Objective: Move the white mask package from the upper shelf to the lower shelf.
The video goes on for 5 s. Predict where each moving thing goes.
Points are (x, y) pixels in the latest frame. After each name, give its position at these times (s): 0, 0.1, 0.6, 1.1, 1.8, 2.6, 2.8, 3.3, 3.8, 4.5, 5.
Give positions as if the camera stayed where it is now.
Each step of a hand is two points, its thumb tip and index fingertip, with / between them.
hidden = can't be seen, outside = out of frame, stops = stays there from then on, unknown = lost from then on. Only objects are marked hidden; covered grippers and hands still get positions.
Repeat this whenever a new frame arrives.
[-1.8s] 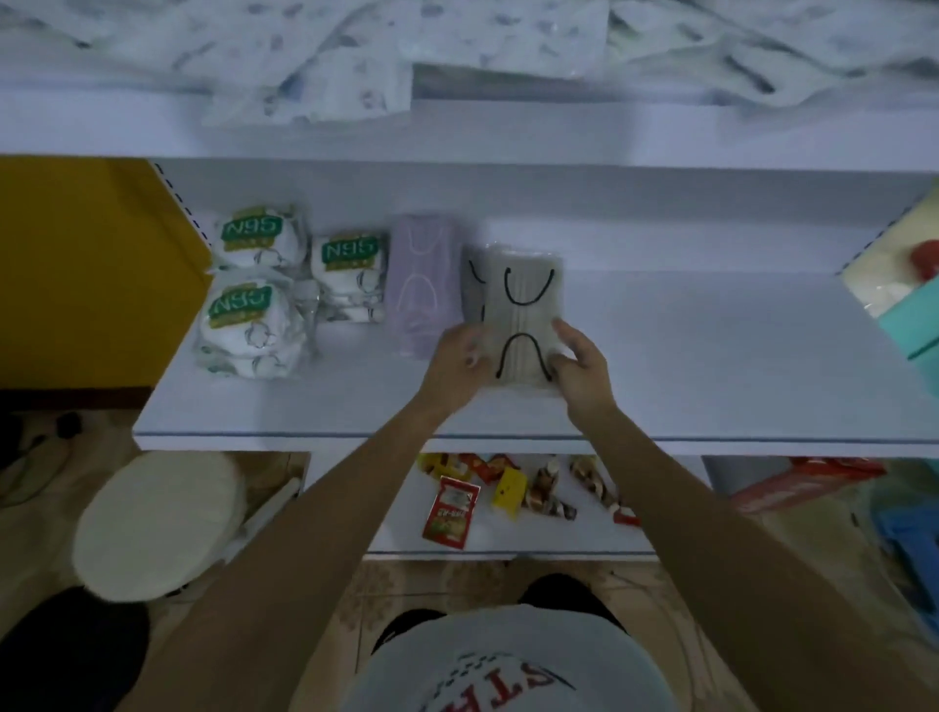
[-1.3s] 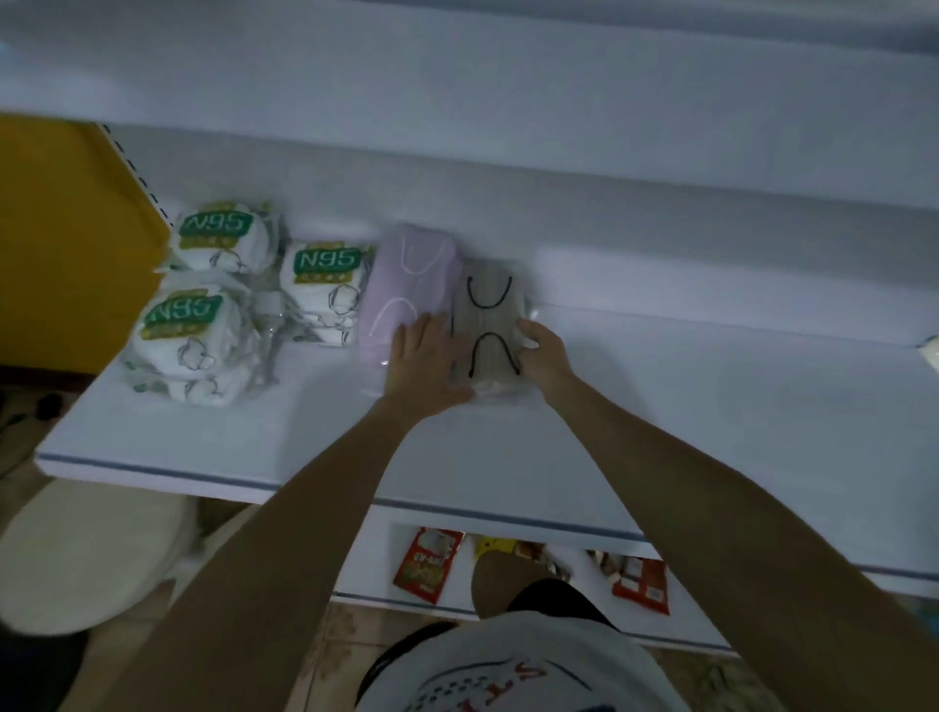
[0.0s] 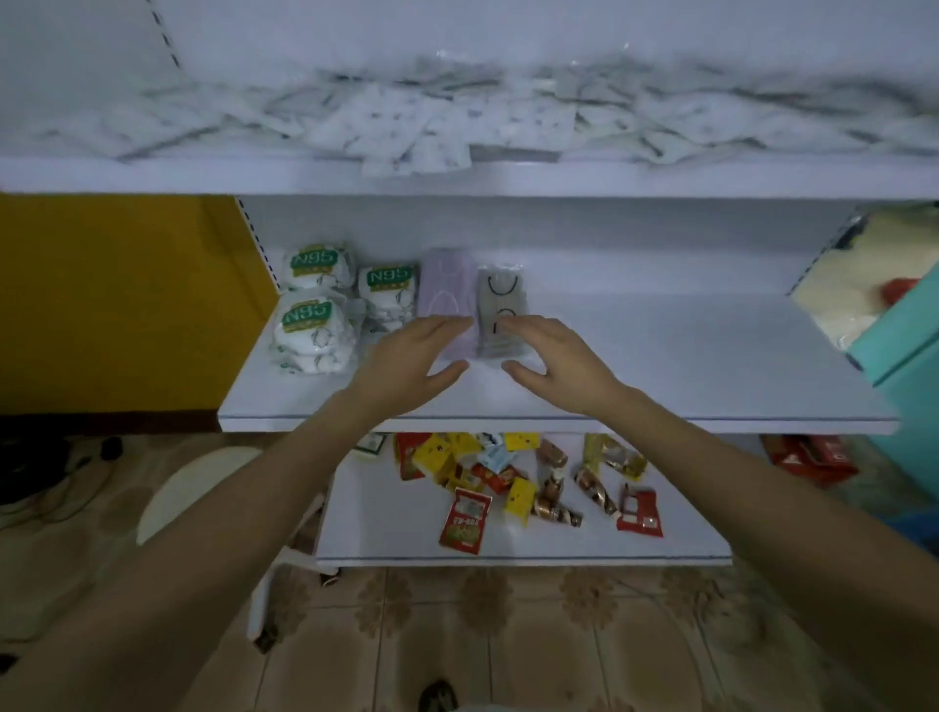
white mask packages with black loops: hidden hidden hidden (355, 48) (364, 65) outside outside outside (166, 2) outside outside
white mask package with black loops: hidden hidden hidden (318, 102) (318, 102) (318, 102) (318, 102) (318, 102) (308, 70) outside outside
left hand: (467, 362)/(465, 328) (474, 330)/(473, 294) (365, 31)/outside (321, 15)/(330, 0) (322, 41)/(330, 36) outside outside outside outside outside outside
right hand: (502, 364)/(499, 326) (513, 333)/(508, 286) (521, 42)/outside (468, 27)/outside (407, 81)/(412, 41) outside outside (350, 51)/(360, 14) (338, 9)/outside outside (436, 80)/(423, 49)

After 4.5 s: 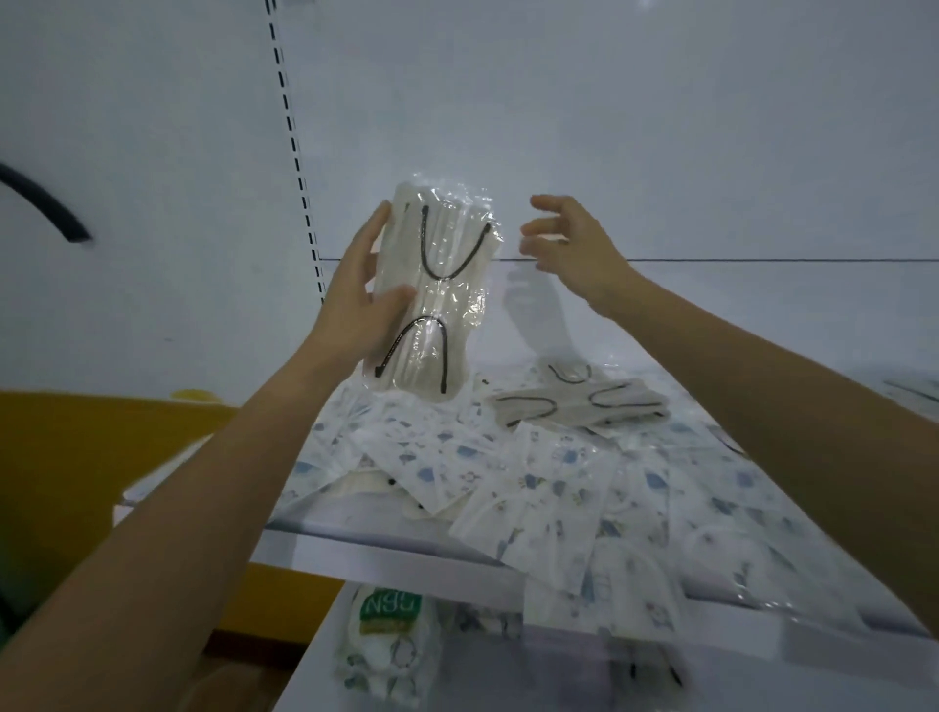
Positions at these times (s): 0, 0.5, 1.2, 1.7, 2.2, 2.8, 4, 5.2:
white mask packages with black loops: (425, 291) (435, 333) (458, 305) (483, 297) (530, 293) (508, 319) (555, 306) outside
white mask package with black loops: (437, 294) (441, 336) (466, 308) (490, 300) hidden hidden hidden hidden
white mask package with black loops: (575, 404) (590, 408) (596, 310) (644, 351) (555, 290) (521, 323) hidden hidden
white mask package with black loops: (565, 374) (565, 374) (565, 374) (565, 374) (565, 374) (565, 374) (555, 309) outside
left hand: (410, 282)/(393, 203) (412, 330)/(415, 287) (433, 305)/(434, 257) (469, 258)/(477, 244) (513, 296)/(499, 248) (473, 336)/(493, 289) (523, 304)/(469, 226) outside/(681, 578)
right hand: (519, 243)/(526, 209) (586, 401)/(569, 363) (624, 294)/(628, 253) (638, 308)/(610, 248) (601, 281)/(656, 227) (598, 304)/(632, 260) (587, 319)/(639, 261) outside

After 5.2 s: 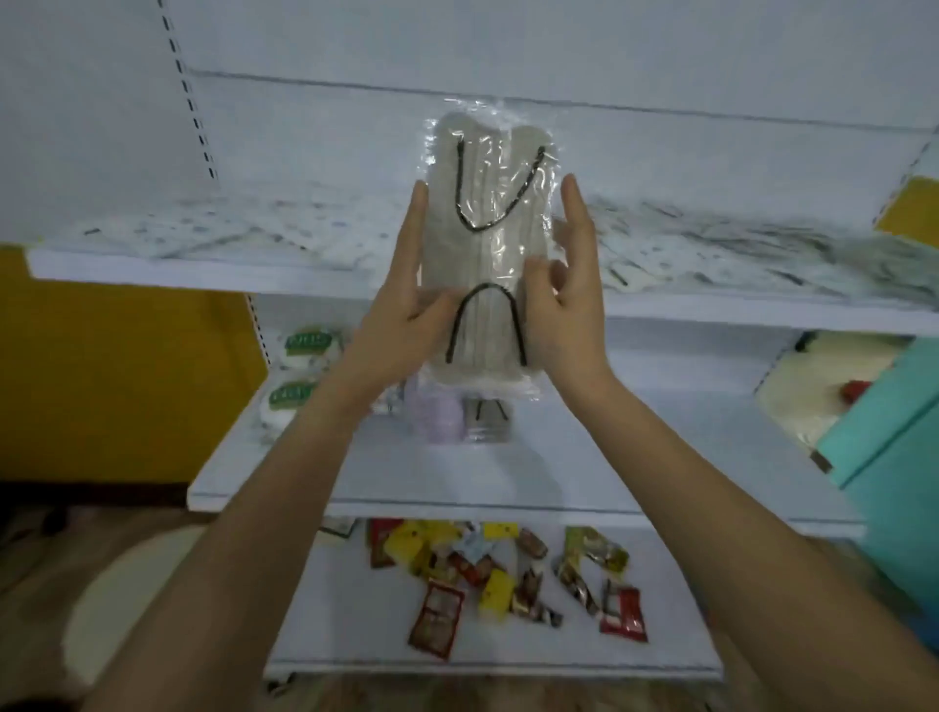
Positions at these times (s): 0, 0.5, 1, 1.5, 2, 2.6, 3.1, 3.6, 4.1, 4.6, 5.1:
white mask packages with black loops: (487, 250) (492, 597) (485, 479) (489, 387) (492, 402) stops
white mask package with black loops: (487, 250) (492, 597) (485, 479) (489, 387) (488, 392) (488, 392) hidden hidden hidden hidden hidden
white mask packages with black loops: hidden hidden hidden hidden hidden hidden hidden (891, 258) (873, 254) (919, 183) (847, 201)
left hand: (456, 283)/(419, 183) (467, 612)/(455, 546) (458, 505)/(456, 465) (471, 411)/(467, 398) (467, 438)/(460, 422) (620, 478)/(620, 448) (853, 294)/(830, 268) (852, 242)/(858, 230) (841, 236)/(839, 216) (908, 174)/(922, 156) (840, 190)/(848, 158)
right hand: (540, 254)/(569, 175) (528, 620)/(521, 586) (513, 512)/(510, 483) (506, 405)/(505, 391) (511, 435)/(513, 415) (638, 536)/(630, 494) (919, 343)/(889, 310) outside (902, 255)/(893, 210) outside outside

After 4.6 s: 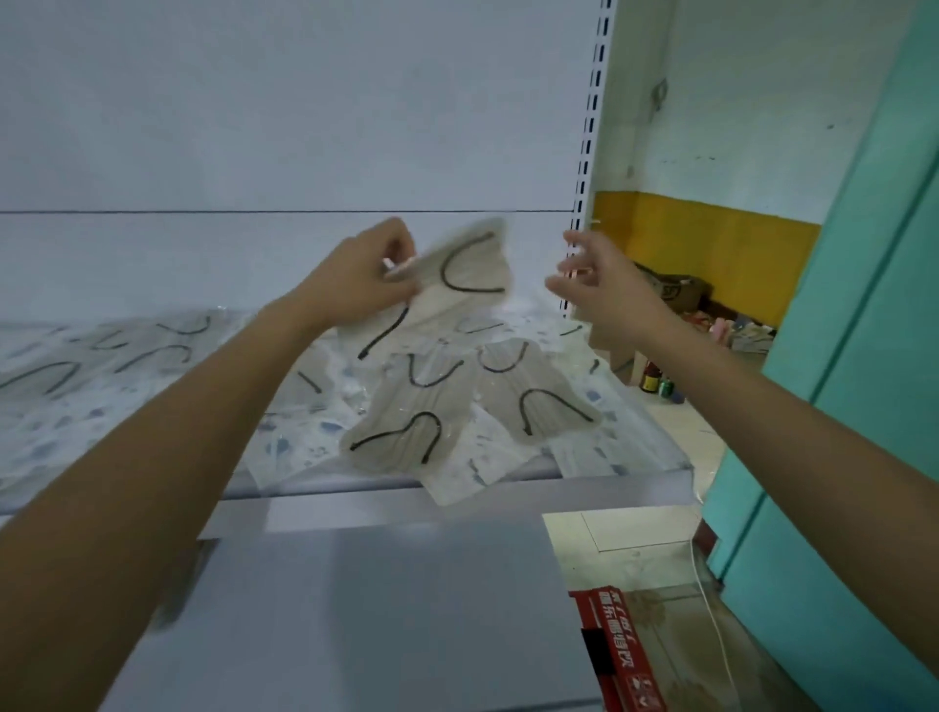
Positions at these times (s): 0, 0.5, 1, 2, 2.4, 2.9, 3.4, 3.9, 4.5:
white mask packages with black loops: (433, 291) (404, 309) (385, 263) (315, 276) (296, 277) (222, 271) (235, 274) (116, 299) (123, 270)
white mask package with black loops: (528, 389) (536, 374) (449, 266) (317, 279) (294, 281) (217, 275) hidden hidden hidden
white mask package with black loops: (415, 408) (415, 408) (415, 408) (415, 408) (422, 408) (390, 389) (227, 274) (113, 298) (120, 269)
white mask package with black loops: hidden hidden hidden hidden hidden hidden hidden (311, 385) (344, 323)
left hand: (420, 280)/(416, 260) (381, 299)/(392, 259) (398, 235)/(392, 227) (293, 284)/(286, 234) (266, 282)/(267, 241) (189, 275)/(190, 229) (221, 276)/(191, 226) (92, 303)/(55, 254) (97, 272)/(75, 225)
right hand: (542, 274)/(560, 229) (549, 350)/(540, 307) (486, 260)/(491, 214) (425, 361)/(462, 315) (435, 368)/(418, 311) (384, 370)/(354, 340) (284, 253)/(289, 235) (275, 364)/(312, 331) (355, 288)/(350, 269)

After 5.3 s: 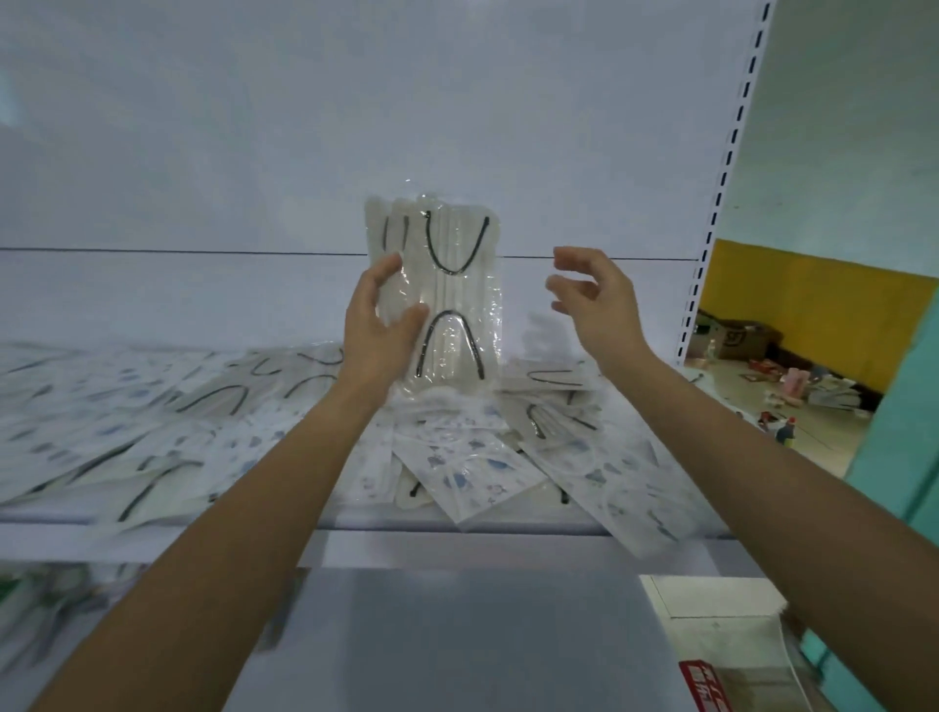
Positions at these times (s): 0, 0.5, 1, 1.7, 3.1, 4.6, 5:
white mask packages with black loops: (440, 294) (372, 299) (362, 292) (389, 308) (448, 314) (443, 315) (437, 269)
white mask package with black loops: (453, 297) (383, 298) (374, 291) hidden hidden hidden hidden
white mask package with black loops: (546, 377) (508, 375) (514, 315) (405, 354) (441, 311) hidden hidden
left hand: (423, 306)/(402, 260) (348, 313)/(352, 280) (344, 309)/(354, 277) (387, 316)/(395, 296) (428, 330)/(441, 286) (415, 328)/(391, 270) (402, 292)/(371, 226)
right hand: (551, 277)/(553, 252) (517, 372)/(519, 351) (534, 308)/(527, 283) (419, 313)/(389, 272) (569, 383)/(606, 359) (476, 316)/(482, 286) (475, 286)/(482, 241)

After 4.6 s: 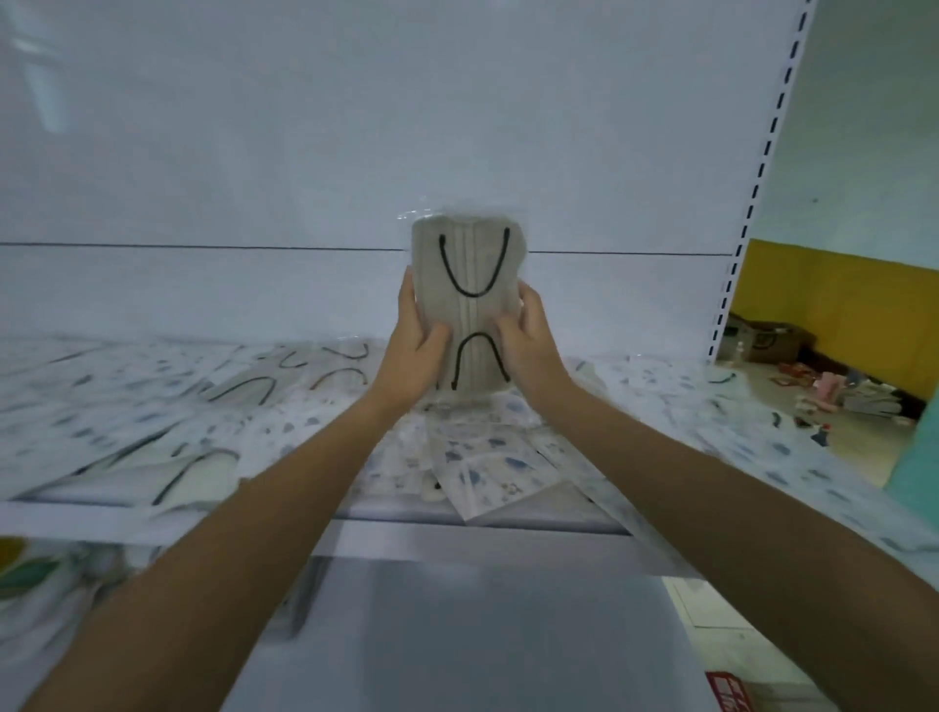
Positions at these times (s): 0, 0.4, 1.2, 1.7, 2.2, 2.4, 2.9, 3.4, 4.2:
white mask packages with black loops: (468, 308) (463, 262) outside (149, 672) (253, 562) (251, 560) (203, 585) stops
left hand: (440, 321)/(417, 263) (429, 283)/(398, 218) outside outside/(151, 676) (233, 612)/(239, 608) (241, 610)/(247, 582) (168, 674)/(184, 644) outside outside
right hand: (502, 310)/(508, 280) (502, 278)/(510, 233) outside outside/(225, 655) (283, 588)/(300, 555) (280, 588)/(296, 558) (213, 676)/(246, 630) outside outside

